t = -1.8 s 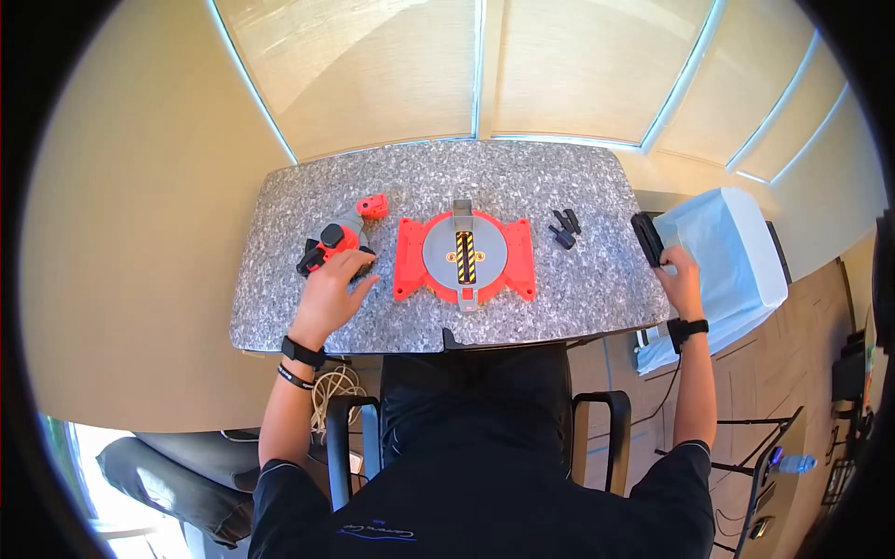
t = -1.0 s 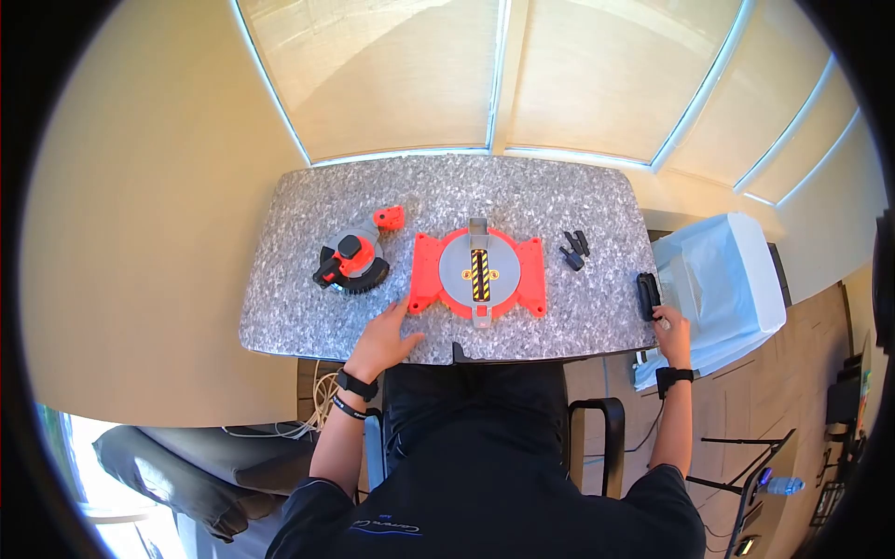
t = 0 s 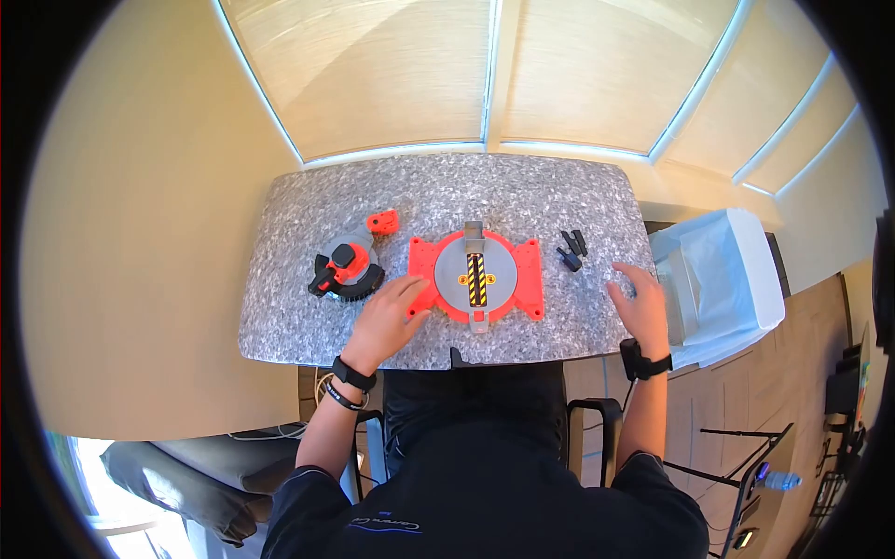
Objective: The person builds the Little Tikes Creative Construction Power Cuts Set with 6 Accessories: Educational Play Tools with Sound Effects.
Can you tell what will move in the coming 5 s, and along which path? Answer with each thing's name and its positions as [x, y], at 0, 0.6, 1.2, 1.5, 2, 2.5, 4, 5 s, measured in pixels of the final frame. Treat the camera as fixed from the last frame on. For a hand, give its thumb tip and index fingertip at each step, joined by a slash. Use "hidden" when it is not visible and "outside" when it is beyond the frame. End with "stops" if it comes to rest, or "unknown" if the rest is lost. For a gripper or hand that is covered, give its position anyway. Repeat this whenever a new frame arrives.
red toy saw base with gray turntable: [475, 278] [475, 279] [476, 279] [479, 274] [477, 260] [476, 259] hidden hidden
black toy knob screw: [569, 260] [569, 260] [571, 261] [571, 259] [538, 297] [528, 319] stops
left hand: [425, 310]/[426, 278] [435, 307]/[442, 273] [443, 313]/[457, 269] [449, 310]/[459, 268] [463, 302]/[461, 259] [467, 300]/[458, 261] unknown
right hand: [612, 282]/[617, 264] [573, 265]/[578, 248] [574, 267]/[578, 250] [575, 267]/[580, 246] [543, 304]/[546, 279] [531, 325]/[533, 304] [521, 322]/[528, 299] [521, 322]/[527, 301]

